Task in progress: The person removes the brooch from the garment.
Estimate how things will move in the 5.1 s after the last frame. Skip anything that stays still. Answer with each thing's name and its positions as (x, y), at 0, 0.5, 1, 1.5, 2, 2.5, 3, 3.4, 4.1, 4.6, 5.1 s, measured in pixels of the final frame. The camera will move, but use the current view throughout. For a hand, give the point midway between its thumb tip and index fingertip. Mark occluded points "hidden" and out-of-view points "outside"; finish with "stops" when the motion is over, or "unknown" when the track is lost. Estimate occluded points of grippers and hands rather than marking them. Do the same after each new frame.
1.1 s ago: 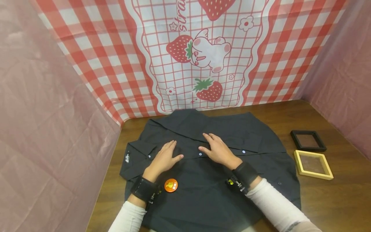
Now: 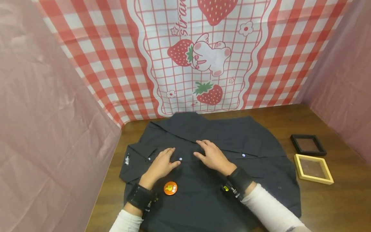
left hand: (181, 155) (180, 156) (178, 156) (176, 157) (175, 160) (172, 161) (171, 165) (171, 167) stops
right hand: (198, 146) (196, 149) (192, 150) (188, 153) (186, 154) (183, 158) (180, 161) (179, 162) (176, 163) (174, 165) (172, 167)

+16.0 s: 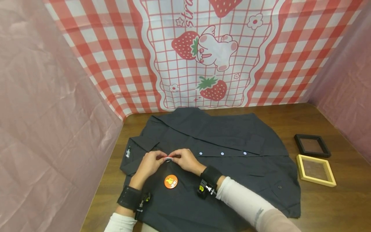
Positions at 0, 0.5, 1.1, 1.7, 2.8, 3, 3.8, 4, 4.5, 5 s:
round red brooch with yellow design: (169, 159) (170, 158) (175, 157) (179, 156) stops
left hand: (171, 157) (172, 158) (177, 156) (180, 155) (180, 152) stops
right hand: (174, 158) (175, 157) (180, 155) (183, 154) stops

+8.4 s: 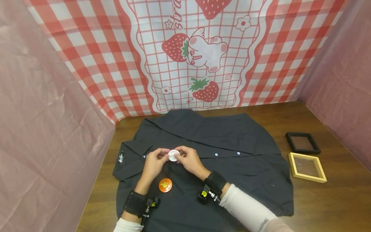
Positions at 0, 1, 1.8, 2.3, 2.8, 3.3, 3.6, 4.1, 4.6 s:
left hand: (173, 153) (176, 151) (176, 153) (177, 153) (177, 155) (178, 156) (178, 156) stops

